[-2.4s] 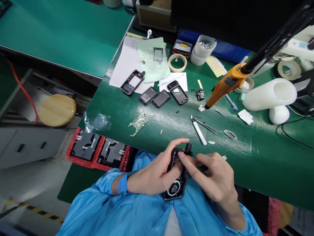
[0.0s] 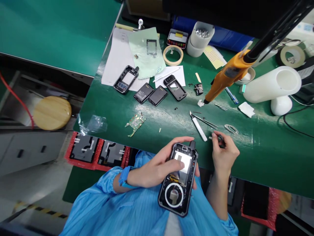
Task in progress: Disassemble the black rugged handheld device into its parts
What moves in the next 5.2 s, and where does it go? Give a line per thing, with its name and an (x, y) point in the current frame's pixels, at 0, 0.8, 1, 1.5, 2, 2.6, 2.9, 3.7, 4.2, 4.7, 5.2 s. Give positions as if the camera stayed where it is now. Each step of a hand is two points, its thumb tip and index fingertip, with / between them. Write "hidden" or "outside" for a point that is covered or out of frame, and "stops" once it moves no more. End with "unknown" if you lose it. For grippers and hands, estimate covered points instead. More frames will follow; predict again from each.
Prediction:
black rugged device body with round speaker ring: (179, 178) (181, 176) (181, 177) (180, 177) (180, 176) (178, 171) (177, 171) (184, 145) (188, 148) (190, 161) (180, 144)
black tweezers: (219, 140) (216, 156) (215, 165) (211, 195) (208, 192) (197, 187) (202, 174) (212, 144) (221, 148) (226, 159) (236, 150)
left hand: (189, 164)/(194, 141) (189, 163)/(189, 137) (188, 163)/(189, 137) (183, 165)/(189, 137) (182, 163)/(188, 137) (182, 159)/(186, 134) (185, 160)/(183, 129) (183, 157)/(185, 134) (189, 160)/(195, 145) (184, 144)/(203, 160) (177, 149)/(184, 141)

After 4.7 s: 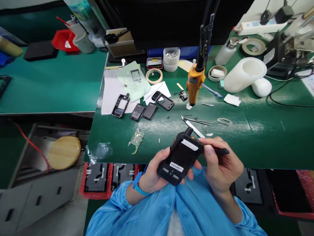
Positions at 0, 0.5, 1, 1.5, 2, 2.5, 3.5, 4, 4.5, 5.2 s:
black rugged device body with round speaker ring: (181, 158) (178, 148) (178, 144) (177, 144) (175, 143) (173, 141) (171, 141) stops
black front housing with screen opening and keypad: (121, 106) (121, 106) (121, 106) (121, 106) (121, 106) (121, 106) (131, 118) (138, 128) (166, 149) (164, 161)
black tweezers: (212, 148) (230, 139) (215, 134) (216, 134) (217, 140) (213, 138) (218, 132) (247, 145) (223, 138) (223, 145)
left hand: (171, 145)/(197, 155) (178, 153)/(182, 144) (176, 149)/(180, 141) (177, 149)/(181, 141) (175, 148)/(178, 140) (174, 146)/(175, 137) unknown
right hand: (205, 143)/(198, 142) (222, 131)/(219, 135) (208, 129)/(206, 134) (206, 129)/(205, 132) (202, 136)/(203, 134) (200, 133)/(199, 132) (216, 129)/(209, 126) (254, 139)/(229, 137) (217, 133)/(220, 144) (199, 135)/(199, 134)

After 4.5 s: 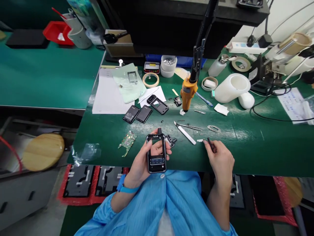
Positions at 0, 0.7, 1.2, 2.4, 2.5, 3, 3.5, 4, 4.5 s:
black front housing with screen opening and keypad: (156, 153) (154, 166) (150, 170) (153, 190) (153, 190) (153, 189) (154, 196) (155, 200) (154, 195)
black tweezers: (211, 145) (211, 151) (209, 144) hidden hidden hidden hidden (189, 198) (179, 201)
left hand: (156, 138)/(162, 129) (140, 144)/(161, 131) (145, 145)/(167, 145) (166, 182)/(175, 155) (166, 183)/(175, 155) (165, 181)/(173, 154) (166, 185)/(171, 154) (165, 193)/(169, 158) (161, 184)/(166, 151)
right hand: (206, 139)/(209, 149) (189, 140)/(190, 139) (205, 140)/(209, 145) unknown

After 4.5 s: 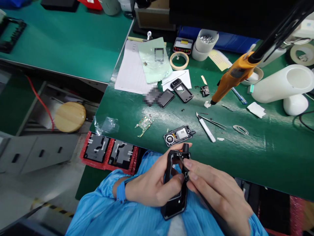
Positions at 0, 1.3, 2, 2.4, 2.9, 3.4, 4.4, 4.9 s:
black front housing with screen opening and keypad: (175, 184) (178, 186) (178, 187) (178, 185) (179, 184) (179, 177) (174, 166) (179, 160)
black tweezers: (206, 199) (216, 199) (212, 197) hidden hidden hidden (193, 157) (208, 151)
left hand: (181, 175)/(190, 143) (190, 178)/(199, 148) (189, 172)/(203, 149) (192, 171)/(204, 148) (192, 170)/(204, 146) (192, 171)/(197, 139) (182, 160)/(183, 139) (187, 154)/(187, 137)
right hand: (192, 179)/(182, 174) (197, 183)/(189, 175) (198, 180)/(190, 175) unknown

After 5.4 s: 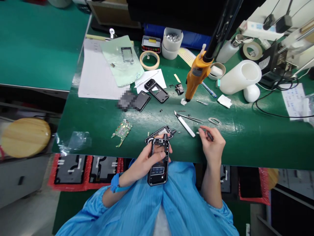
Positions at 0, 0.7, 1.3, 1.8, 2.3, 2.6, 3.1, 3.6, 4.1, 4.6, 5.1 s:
black tweezers: (207, 134) (212, 143) (189, 151) (189, 160) (182, 162) (188, 159) (188, 158) (184, 158) (185, 153) (173, 152) (181, 155)
left hand: (167, 151)/(168, 137) (168, 152)/(171, 134) (173, 153)/(166, 132) (172, 156)/(168, 133) (173, 157)/(177, 138) (173, 154)/(175, 139) (173, 155)/(177, 139) (174, 154)/(172, 136) (175, 153)/(174, 135) (178, 159)/(176, 138) (178, 164)/(178, 142)
right hand: (198, 129)/(196, 128) (196, 134)/(197, 134) (173, 151)/(174, 152) (173, 156)/(172, 157) (176, 156)/(172, 157) (176, 153)/(176, 155) (175, 153)/(177, 153) (173, 152)/(173, 152) (177, 150)/(173, 149) (173, 148)/(163, 143) (175, 152)/(162, 147)

